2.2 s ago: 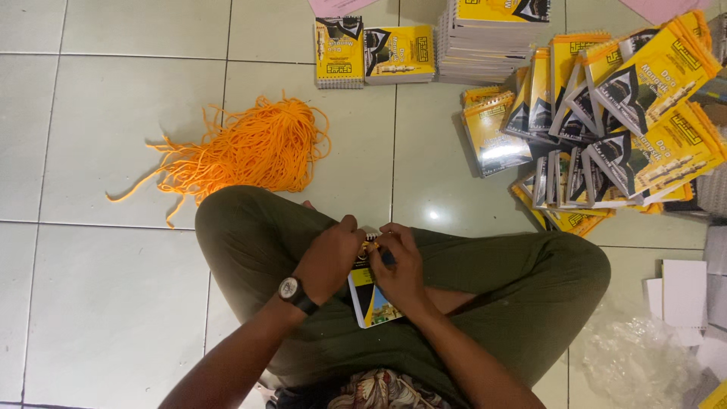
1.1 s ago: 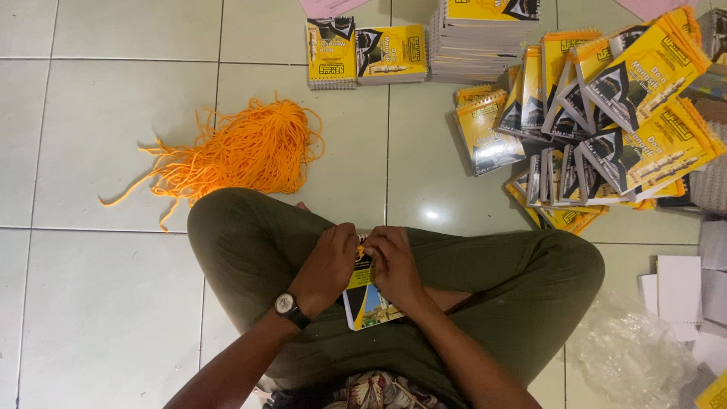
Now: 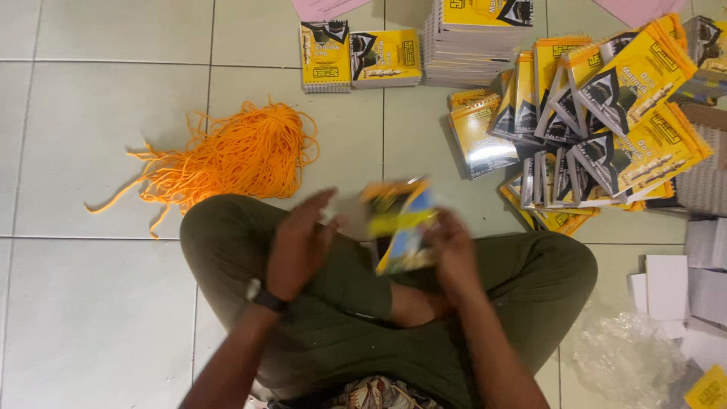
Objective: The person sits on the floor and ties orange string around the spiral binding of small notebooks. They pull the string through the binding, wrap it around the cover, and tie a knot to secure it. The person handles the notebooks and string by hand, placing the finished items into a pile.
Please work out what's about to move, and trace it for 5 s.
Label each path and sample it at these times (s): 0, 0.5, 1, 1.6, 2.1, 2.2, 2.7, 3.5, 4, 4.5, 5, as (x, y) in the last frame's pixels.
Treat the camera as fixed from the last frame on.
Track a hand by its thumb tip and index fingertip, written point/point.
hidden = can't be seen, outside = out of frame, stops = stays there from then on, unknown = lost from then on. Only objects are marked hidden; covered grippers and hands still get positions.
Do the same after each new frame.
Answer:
small spiral notebook with orange string: (400, 225) (469, 134) stops
small spiral notebook: (325, 52) (325, 52) (325, 52) (325, 52) (325, 52) (329, 45) (332, 55) (411, 205) stops
orange string: hidden hidden hidden (393, 188) (409, 190) (406, 190) (399, 194) (462, 195) (458, 199) stops
left hand: (345, 216)/(336, 190) (281, 175)/(258, 152) (276, 157)/(272, 152) (311, 170)/(315, 176) (343, 101)/(338, 79) (330, 93)/(329, 64) (321, 69)/(319, 57) (407, 167)/(414, 174) (408, 167)/(416, 176) stops
right hand: (425, 224)/(426, 209) (471, 158)/(476, 137) (383, 187)/(379, 170) (493, 204)/(483, 208) (530, 200)/(529, 185) (517, 198)/(516, 179) (487, 195)/(493, 201) (475, 196)/(473, 195) (470, 199)/(463, 203) (463, 199)/(456, 186) (466, 204)/(463, 198)

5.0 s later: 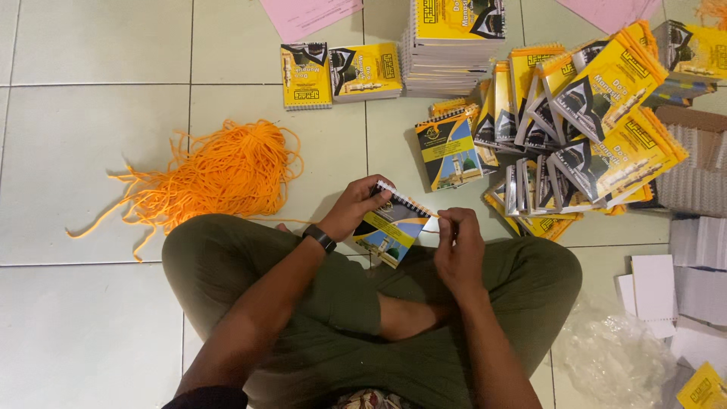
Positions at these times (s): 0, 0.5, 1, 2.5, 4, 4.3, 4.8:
small spiral notebook: (391, 224) (389, 222) (392, 224) (390, 226) (365, 198) (369, 192) (381, 182)
orange string: (434, 217) (434, 213) (422, 220) (406, 209) (359, 187) (360, 180) (321, 149)
left hand: (391, 189)/(398, 196) (387, 187)/(396, 193) (392, 188)/(399, 194) (401, 201)/(403, 187) (332, 152)/(336, 156) (335, 151)/(339, 155) (193, 109)/(198, 123)
right hand: (446, 219)/(443, 212) (450, 216)/(445, 217) (424, 221)/(437, 193) (408, 225)/(425, 190) (380, 200)/(381, 189) (383, 198)/(386, 183) (402, 184)/(404, 183)

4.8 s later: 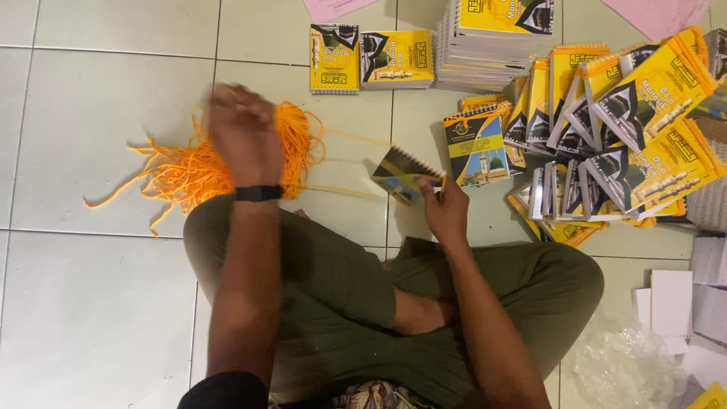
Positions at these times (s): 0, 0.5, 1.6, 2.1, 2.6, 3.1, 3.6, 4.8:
small spiral notebook: (408, 176) (383, 161) stops
orange string: (352, 137) (405, 134) (406, 180) (405, 181) (415, 184) (420, 190) (420, 184) (416, 185)
left hand: (227, 86)/(230, 102) (226, 89)/(217, 73) (403, 175)/(402, 168) (399, 171)/(396, 158) (425, 197)/(422, 177) (429, 205)/(427, 180) (428, 192)/(434, 204) (422, 195)/(419, 188)
right hand: (426, 180)/(427, 178) (470, 189)/(475, 163) (408, 208)/(409, 208) (414, 211)/(415, 208) (431, 197)/(429, 193) (432, 202)/(427, 197) (440, 185)/(440, 184) (424, 191)/(425, 188)

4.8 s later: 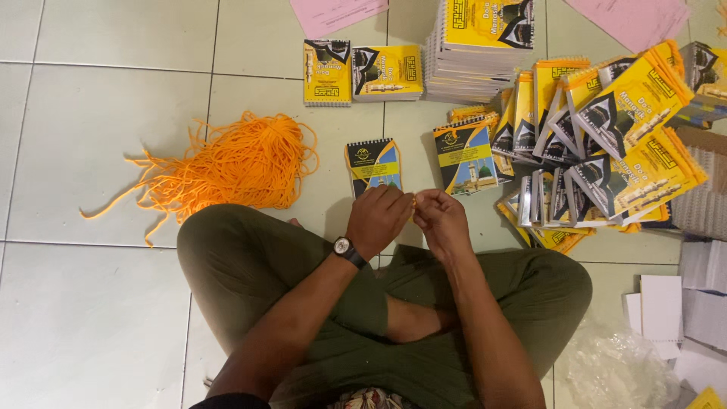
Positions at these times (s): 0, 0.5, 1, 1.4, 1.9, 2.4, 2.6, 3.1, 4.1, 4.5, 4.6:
small spiral notebook: (374, 168) (374, 168) (374, 168) (374, 168) (374, 168) (374, 168) (374, 168) (377, 170) (373, 235) (386, 242) (394, 259)
orange string: (407, 193) (408, 196) (410, 197) (408, 197) (407, 192) (415, 194) (413, 190) (443, 192) (398, 209) (418, 221) (426, 247)
left hand: (413, 203)/(409, 196) (407, 202)/(408, 200) (415, 205)/(408, 200) (412, 200)/(404, 195) (400, 203)/(395, 201) (409, 219)/(408, 212) (405, 218)/(397, 213) (375, 152)/(364, 153) (382, 195)/(386, 216) (392, 204)/(404, 212) (408, 230)/(415, 239)
right hand: (415, 198)/(415, 196) (413, 202)/(411, 202) (419, 202)/(414, 203) (412, 205)/(412, 204) (409, 207)/(407, 204) (423, 204)/(415, 209) (424, 201)/(417, 207) (540, 226)/(535, 228) (419, 222)/(415, 227) (444, 220)/(439, 204) (428, 218)/(420, 203)

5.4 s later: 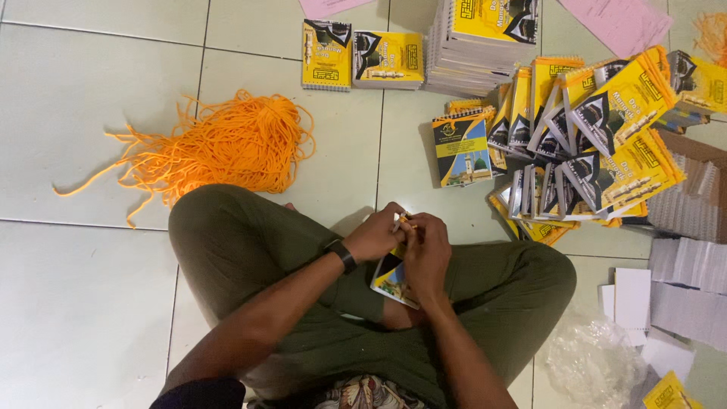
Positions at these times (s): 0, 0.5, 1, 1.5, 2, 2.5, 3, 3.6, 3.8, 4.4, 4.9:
small spiral notebook: (400, 266) (396, 274) (389, 277) (388, 277) (385, 275) (386, 273) (387, 260) (395, 228) (389, 219) (487, 140) (489, 145)
orange string: (403, 223) (405, 227) (399, 228) (402, 232) (406, 232) (398, 231) (387, 226) (378, 205) (377, 201) (479, 117) (479, 122)
left hand: (405, 230)/(406, 214) (406, 229)/(415, 225) (401, 228)/(405, 221) (399, 223)/(400, 223) (402, 224)/(407, 225) (396, 216)/(398, 215) (392, 212)/(396, 205) (383, 200)/(379, 187) (382, 193)/(379, 178) (373, 201)/(369, 192) (239, 146)/(239, 153)
right hand: (411, 223)/(411, 223) (419, 227)/(418, 228) (410, 226)/(411, 231) (414, 235)/(420, 229) (417, 233)/(412, 238) (413, 229)/(413, 232) (387, 233)/(384, 231) (366, 245)/(368, 248) (378, 246)/(387, 229) (461, 173)/(468, 156) (456, 176)/(459, 162)

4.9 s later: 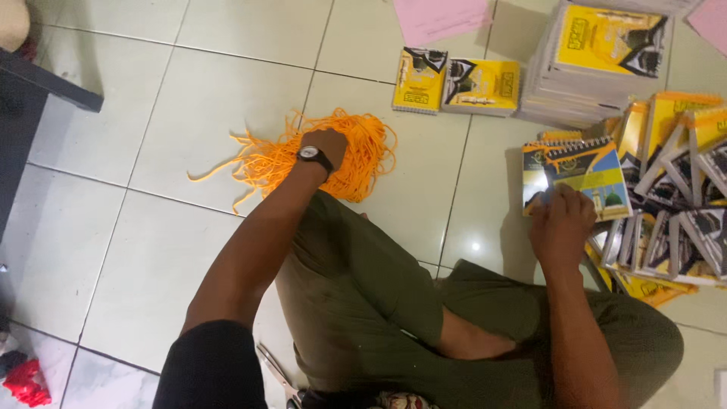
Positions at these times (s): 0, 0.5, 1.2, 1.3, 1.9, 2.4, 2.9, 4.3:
small spiral notebook: (420, 80) (420, 80) (420, 80) (420, 80) (420, 80) (419, 79) (454, 138) (488, 201)
orange string: hidden hidden (375, 213) (423, 213) (459, 229) (436, 247) (445, 249) (478, 242)
left hand: (332, 154)/(330, 160) (409, 210)/(420, 201) (261, 243)/(275, 254) (392, 246)/(399, 256) (472, 189)/(469, 189) (408, 115)/(412, 95) (447, 139)/(440, 126) (478, 199)/(488, 188)
right hand: (544, 209)/(549, 194) (461, 226)/(472, 186) (481, 221)/(474, 218) (490, 213)/(487, 206) (475, 216)/(483, 196) (484, 212)/(480, 213) (517, 204)/(514, 203) (545, 206)/(541, 202)

